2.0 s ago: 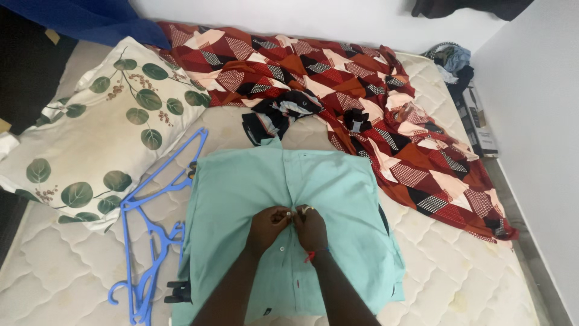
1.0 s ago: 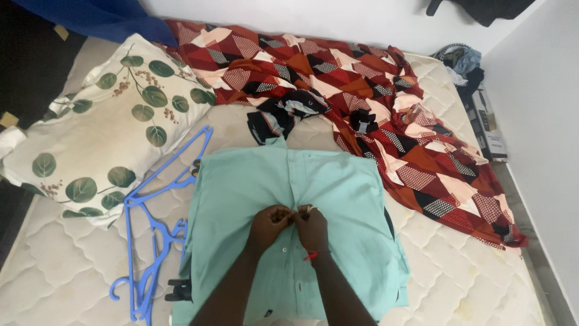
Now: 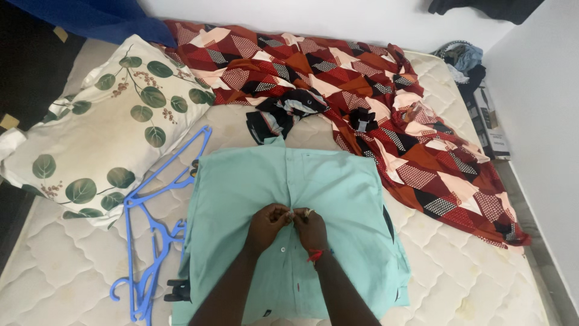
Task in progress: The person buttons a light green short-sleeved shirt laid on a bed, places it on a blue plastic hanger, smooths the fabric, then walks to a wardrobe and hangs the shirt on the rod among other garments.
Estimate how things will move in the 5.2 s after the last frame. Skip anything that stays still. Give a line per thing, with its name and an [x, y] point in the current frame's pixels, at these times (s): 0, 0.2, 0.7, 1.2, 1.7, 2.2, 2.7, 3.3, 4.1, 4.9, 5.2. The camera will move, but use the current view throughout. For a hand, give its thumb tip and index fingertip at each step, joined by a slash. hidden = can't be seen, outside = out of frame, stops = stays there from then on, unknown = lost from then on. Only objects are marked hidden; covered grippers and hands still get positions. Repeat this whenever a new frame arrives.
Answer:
light green button-up shirt: [290, 231] [291, 230] [291, 230] [290, 230] [288, 228] [286, 229] [287, 229] [289, 218] [294, 220] [295, 222] [297, 225]
left hand: [289, 213]/[289, 211] [290, 214]/[288, 212] [288, 216]/[287, 215] [287, 211]/[287, 211] [286, 212]/[283, 210] [283, 211]/[280, 210] [252, 233]/[249, 218] [257, 211]/[246, 185] [272, 215]/[275, 204] [282, 217]/[279, 217] [291, 215]/[292, 212]
right hand: [292, 213]/[292, 214] [292, 214]/[293, 214] [295, 216]/[294, 216] [290, 214]/[292, 214] [289, 212]/[292, 211] [290, 213]/[292, 212] [333, 226]/[329, 208] [328, 200]/[338, 179] [317, 203]/[314, 199] [307, 215]/[309, 213] [301, 216]/[307, 218]

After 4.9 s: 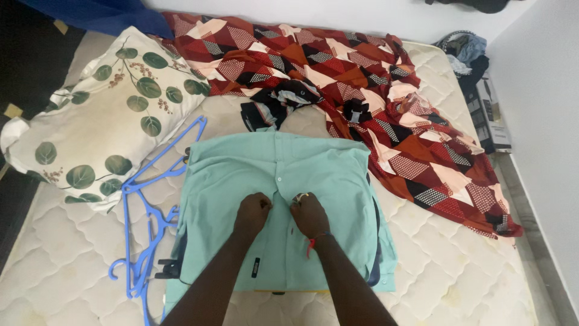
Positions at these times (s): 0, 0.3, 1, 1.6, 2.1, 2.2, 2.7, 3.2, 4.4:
left hand: [270, 206]/[268, 206] [278, 204]/[280, 201] [278, 209]/[280, 207] [278, 206]/[281, 204] [277, 206]/[280, 204] [277, 206]/[280, 205] [281, 206]/[280, 204] [280, 206]/[278, 201] [280, 215]/[277, 210]
right hand: [293, 204]/[296, 202] [288, 205]/[294, 207] [283, 204]/[285, 205] [286, 206]/[288, 204] [286, 208]/[284, 206] [286, 209]/[285, 206] [284, 210]/[289, 207] stops

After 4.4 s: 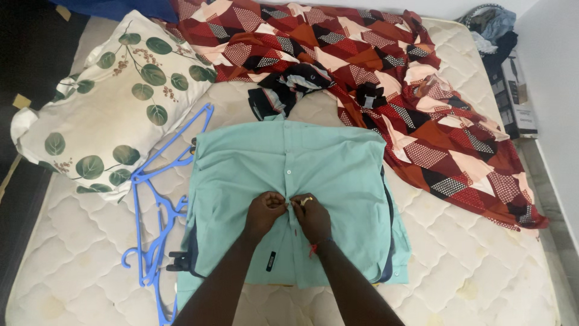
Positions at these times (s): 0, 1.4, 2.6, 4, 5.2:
light green button-up shirt: [289, 202] [288, 204] [286, 199] [287, 201] [286, 217]
left hand: [286, 206]/[283, 201] [260, 222]/[259, 203] [261, 198]/[247, 162] [279, 227]/[278, 211] [279, 238]/[273, 207]
right hand: [294, 203]/[294, 202] [300, 215]/[298, 210] [320, 182]/[335, 159] [289, 230]/[293, 210] [296, 245]/[300, 216]

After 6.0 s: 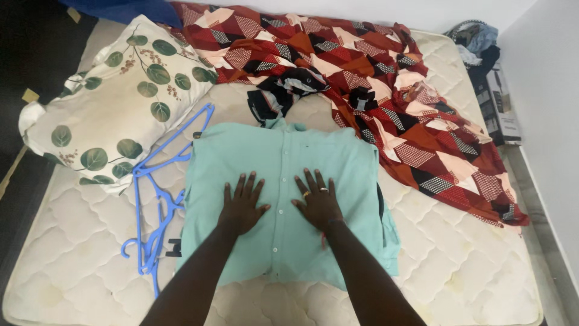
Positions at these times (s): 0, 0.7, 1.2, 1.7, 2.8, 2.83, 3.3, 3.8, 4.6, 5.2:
light green button-up shirt: [281, 204] [285, 206] [285, 210] [282, 225] [282, 247] [282, 247] [282, 248] [283, 245] [285, 241] [282, 235]
blue plastic hanger: hidden hidden [288, 126] [288, 131] [287, 171] [287, 172] [291, 168] stops
left hand: [268, 206]/[261, 179] [268, 190]/[263, 168] [268, 207]/[263, 181] [265, 231]/[260, 204] [272, 246]/[263, 214] [273, 245]/[263, 214] [275, 247]/[264, 209] [271, 248]/[265, 209] [267, 238]/[258, 209] [272, 192]/[269, 182]
right hand: [294, 202]/[298, 177] [295, 200]/[302, 177] [293, 206]/[297, 180] [291, 231]/[295, 203] [300, 247]/[308, 220] [300, 248]/[308, 221] [301, 241]/[309, 219] [302, 236]/[310, 218] [296, 194]/[305, 175] [301, 183]/[309, 178]

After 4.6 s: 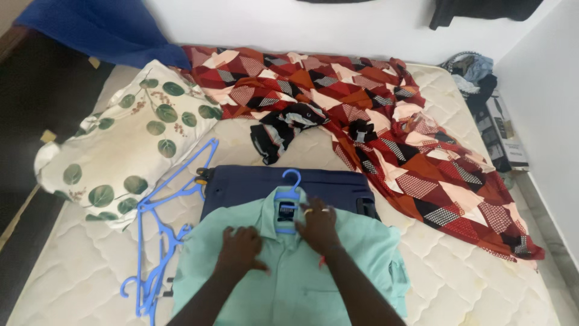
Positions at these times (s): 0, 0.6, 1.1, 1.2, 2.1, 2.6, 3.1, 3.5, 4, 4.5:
light green button-up shirt: [285, 270] [282, 264] [285, 265] [284, 263] [277, 265] outside outside outside outside outside
blue plastic hanger: [288, 195] [290, 196] [291, 203] [292, 198] [269, 122] [216, 169] [160, 242] [11, 259] hidden hidden
left hand: [266, 268]/[257, 237] [271, 219]/[268, 208] [266, 232]/[269, 217] [266, 230]/[267, 220] [239, 134]/[243, 105] [156, 83]/[174, 24] [100, 112]/[131, 47] unknown
right hand: [296, 220]/[304, 201] [300, 210]/[309, 203] [293, 182]/[295, 180] [293, 178]/[292, 174] [282, 70]/[282, 61] [213, 80]/[229, 52] [128, 157]/[166, 111] unknown

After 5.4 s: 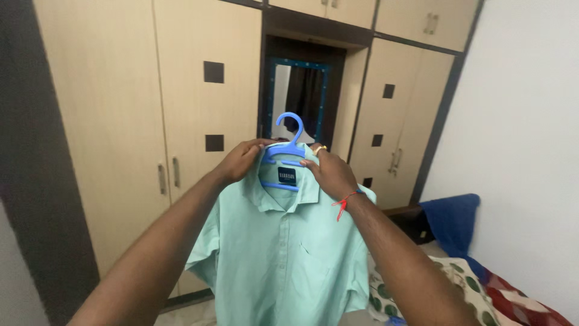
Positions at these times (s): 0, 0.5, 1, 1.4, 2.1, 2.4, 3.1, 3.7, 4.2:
light green button-up shirt: [285, 246] [249, 226] [220, 206] [200, 186] [186, 175] [185, 174] [183, 160] [170, 175] [158, 193]
blue plastic hanger: [288, 149] [245, 136] [214, 118] [195, 107] [185, 107] [182, 107] [182, 105] [166, 129] [167, 149]
left hand: [263, 149]/[275, 145] [217, 150]/[219, 142] [189, 129]/[190, 123] [172, 116]/[175, 112] [163, 115]/[167, 112] [162, 115]/[163, 111] [161, 111]/[163, 115] [139, 148]/[146, 147] [137, 162]/[144, 163]
right hand: [301, 162]/[311, 154] [261, 144]/[268, 139] [229, 126]/[238, 120] [208, 112]/[217, 107] [197, 113]/[205, 111] [195, 111]/[201, 109] [195, 108]/[202, 105] [173, 128]/[179, 125] [177, 150]/[184, 148]

